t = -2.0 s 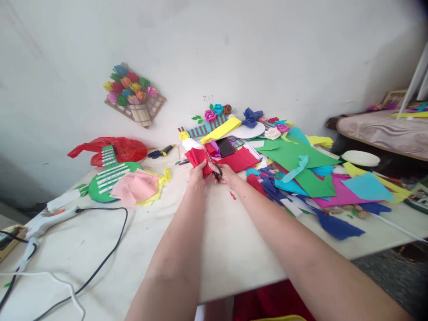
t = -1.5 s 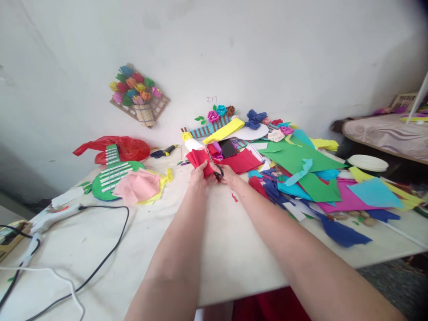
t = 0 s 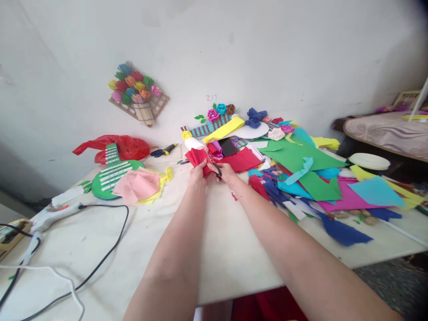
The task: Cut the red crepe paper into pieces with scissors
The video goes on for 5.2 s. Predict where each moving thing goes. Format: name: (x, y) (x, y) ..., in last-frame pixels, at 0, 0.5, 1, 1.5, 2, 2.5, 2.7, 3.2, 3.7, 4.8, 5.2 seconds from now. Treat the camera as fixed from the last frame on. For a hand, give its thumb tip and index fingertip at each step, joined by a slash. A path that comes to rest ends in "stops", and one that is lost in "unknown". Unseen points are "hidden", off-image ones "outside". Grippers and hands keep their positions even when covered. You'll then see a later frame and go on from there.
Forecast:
folded red crepe paper: (198, 159) (199, 159) (201, 158) (201, 158) (200, 158) (202, 158) (202, 159) (202, 159) (202, 160) (185, 159) (186, 160)
black-handled scissors: (214, 164) (214, 164) (215, 163) (215, 163) (215, 163) (216, 163) (216, 161) (216, 162) (216, 162) (207, 167) (207, 174)
left hand: (207, 160)/(206, 160) (207, 160)/(206, 161) (209, 161)/(207, 161) (209, 162)/(208, 160) (209, 162)/(208, 160) (209, 162)/(208, 161) (210, 162)/(208, 160) (210, 163)/(209, 161) (210, 163)/(208, 161) (193, 159)/(190, 159) (193, 159)/(192, 159)
right hand: (206, 165)/(213, 171) (207, 165)/(212, 171) (209, 162)/(215, 169) (208, 164)/(213, 169) (207, 165)/(213, 169) (209, 163)/(215, 169) (210, 162)/(216, 168) (210, 161)/(217, 169) (209, 162)/(216, 169) (204, 174)/(211, 173) (209, 176)/(212, 173)

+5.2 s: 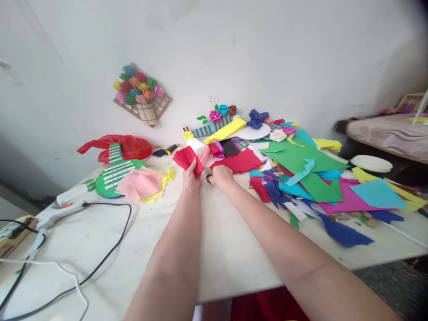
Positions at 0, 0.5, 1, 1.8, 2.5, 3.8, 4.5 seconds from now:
folded red crepe paper: (188, 160) (188, 160) (196, 158) (203, 160) (209, 162) (215, 163) (211, 164)
left hand: (195, 159)/(194, 160) (196, 159)/(194, 159) (204, 160)/(200, 159) (195, 159)/(196, 161) (201, 159)/(202, 160) (200, 161)/(203, 157) (199, 164)/(198, 160)
right hand: (211, 177)/(213, 174) (210, 171)/(211, 172) (209, 167)/(208, 171) (220, 166)/(218, 168) (221, 156)/(223, 165) (225, 159)/(229, 164) (221, 162)/(222, 162)

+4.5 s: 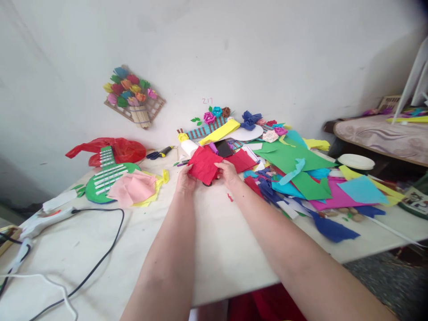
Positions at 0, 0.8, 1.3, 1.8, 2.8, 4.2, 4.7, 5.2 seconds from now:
folded red crepe paper: (205, 166) (209, 176) (209, 166) (211, 161) (205, 161) (198, 162) stops
left hand: (193, 166)/(192, 162) (198, 170)/(198, 163) (182, 160)/(196, 160) (203, 162)/(205, 157) (196, 160)/(201, 158) (198, 164)/(199, 159) stops
right hand: (216, 164)/(217, 163) (215, 163)/(215, 166) (219, 158)/(219, 158) (222, 157)/(221, 160) (216, 161)/(217, 162) (207, 167)/(210, 168) stops

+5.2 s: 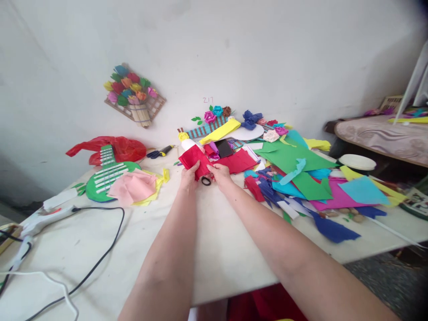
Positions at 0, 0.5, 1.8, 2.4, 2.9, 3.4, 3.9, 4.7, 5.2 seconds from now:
folded red crepe paper: (195, 160) (183, 167) (176, 165) stops
black-handled scissors: (206, 179) (202, 174) (199, 179) (201, 179) (204, 168) (203, 171) (199, 177) stops
left hand: (200, 162)/(197, 160) (187, 166)/(184, 164) (180, 166)/(176, 164) stops
right hand: (206, 165)/(208, 169) (205, 177)/(204, 176) (202, 177)/(208, 173) (207, 182)/(205, 179) (201, 168)/(202, 171) (200, 166)/(202, 176) (193, 177)/(201, 183) stops

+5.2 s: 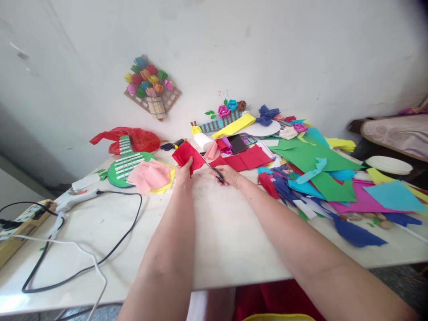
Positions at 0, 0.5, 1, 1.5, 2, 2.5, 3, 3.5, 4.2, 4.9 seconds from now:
black-handled scissors: (213, 169) (213, 170) (213, 169) (213, 169) (213, 168) (212, 168) (213, 168) (212, 168) (212, 169) (222, 163)
right hand: (207, 170)/(213, 176) (206, 172)/(214, 176) (206, 172)/(214, 175) (206, 170)/(214, 175) (206, 171)/(212, 175) (206, 170)/(214, 175) (206, 169)/(212, 174) (206, 170)/(212, 174) (206, 171)/(212, 174) (222, 170)/(226, 169)

